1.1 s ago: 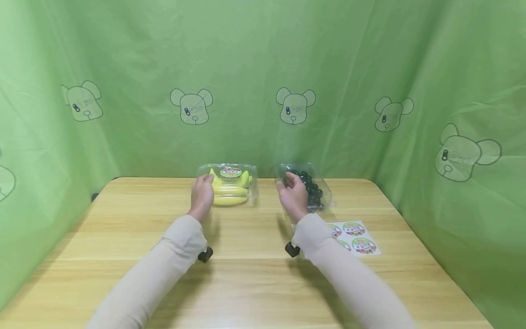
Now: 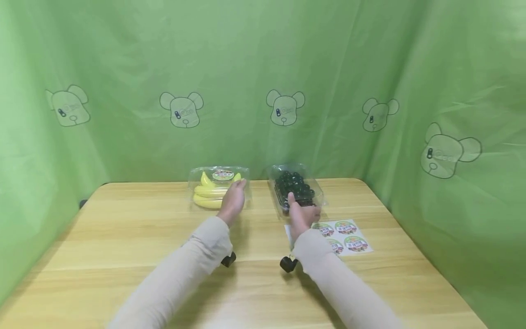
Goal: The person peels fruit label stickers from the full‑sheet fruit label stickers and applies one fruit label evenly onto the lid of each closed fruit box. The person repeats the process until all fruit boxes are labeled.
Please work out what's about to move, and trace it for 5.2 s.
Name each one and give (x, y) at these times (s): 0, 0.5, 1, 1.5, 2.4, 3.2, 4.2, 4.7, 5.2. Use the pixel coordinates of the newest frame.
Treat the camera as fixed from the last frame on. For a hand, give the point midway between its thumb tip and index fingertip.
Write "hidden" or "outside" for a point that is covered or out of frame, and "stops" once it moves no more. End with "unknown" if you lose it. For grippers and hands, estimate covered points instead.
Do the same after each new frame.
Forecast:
left hand: (255, 178) (261, 182) (262, 183) (263, 183) (275, 188) stops
right hand: (316, 200) (317, 200) (325, 199) (338, 197) (341, 193) stops

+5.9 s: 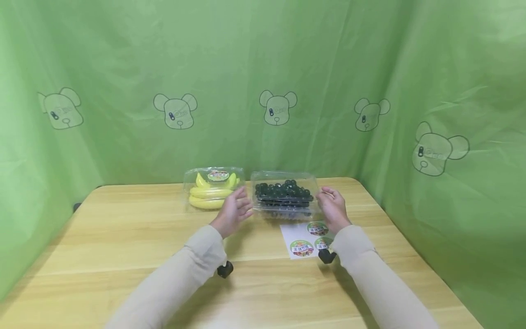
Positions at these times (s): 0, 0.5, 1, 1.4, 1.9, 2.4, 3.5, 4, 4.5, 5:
clear plastic box of dark grapes: (284, 195) (279, 197) (279, 198) (276, 199) (271, 204) (263, 210) (248, 224) (244, 229) (242, 233) (241, 236)
left hand: (258, 190) (250, 193) (249, 195) (249, 196) (245, 198) (241, 200) (224, 213) (220, 219) (218, 222) (217, 224)
right hand: (332, 191) (328, 193) (329, 193) (327, 194) (322, 197) (315, 201) (298, 213) (294, 218) (291, 223) (291, 225)

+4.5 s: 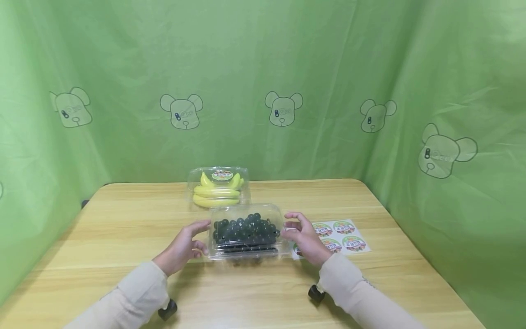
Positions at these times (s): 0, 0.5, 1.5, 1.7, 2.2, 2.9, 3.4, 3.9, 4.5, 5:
round fruit label sticker: (298, 249) (298, 249) (298, 249) (298, 249) (298, 249) (298, 249) (298, 249) (298, 249) (307, 247) (308, 242)
left hand: (222, 221) (221, 223) (218, 227) (218, 226) (220, 227) (224, 231) (224, 234) (224, 234) (224, 234) (226, 230)
right hand: (295, 223) (294, 226) (293, 229) (293, 229) (293, 230) (301, 226) (318, 227) (322, 241) stops

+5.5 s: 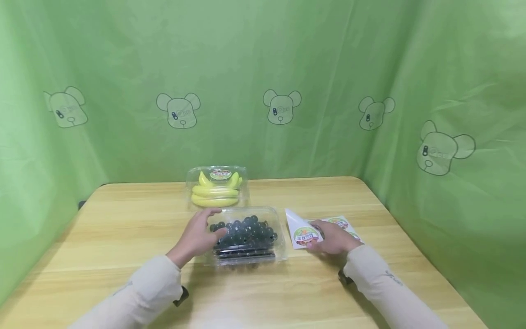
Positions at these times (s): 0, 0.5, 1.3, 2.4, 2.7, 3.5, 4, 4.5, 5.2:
white sheet of fruit label stickers: (321, 231) (322, 228) (315, 223) (315, 216) (315, 218) (312, 217) (308, 214) (305, 212) (303, 209)
round fruit label sticker: (307, 237) (308, 233) (309, 227) (314, 222) (317, 224) (319, 221) (316, 217) stops
left hand: (238, 218) (257, 218) (285, 215) (307, 198) (317, 207) stops
right hand: (321, 234) (322, 231) (323, 225) (327, 219) (328, 219) (332, 213) (330, 211) (326, 216) (325, 215)

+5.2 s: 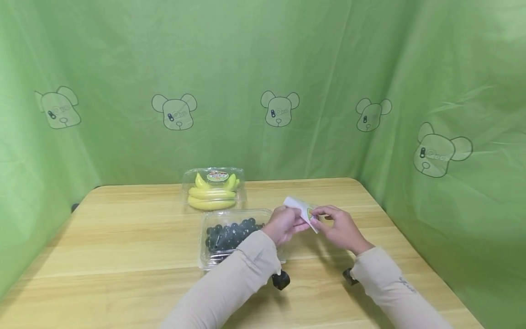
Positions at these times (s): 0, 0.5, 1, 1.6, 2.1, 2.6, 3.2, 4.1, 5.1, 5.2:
white sheet of fruit label stickers: (302, 211) (301, 209) (301, 203) (296, 197) stops
right hand: (323, 217) (323, 217) (323, 217) (321, 217) (326, 218) (324, 220) (326, 218) (332, 217) (336, 215) (336, 215)

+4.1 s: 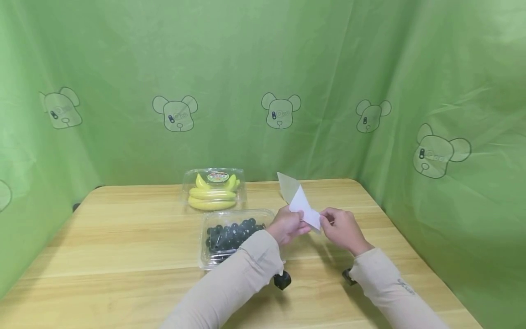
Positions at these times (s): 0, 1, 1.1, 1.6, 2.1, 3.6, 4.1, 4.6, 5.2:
white sheet of fruit label stickers: (297, 198) (297, 199) (297, 199) (301, 200) (302, 201) (307, 211) (306, 214) (307, 219) (307, 219)
round fruit label sticker: (316, 218) (317, 219) (317, 219) (321, 217) (323, 216) (330, 216) stops
right hand: (331, 217) (336, 216) (336, 216) (341, 214) (344, 213) (352, 210) stops

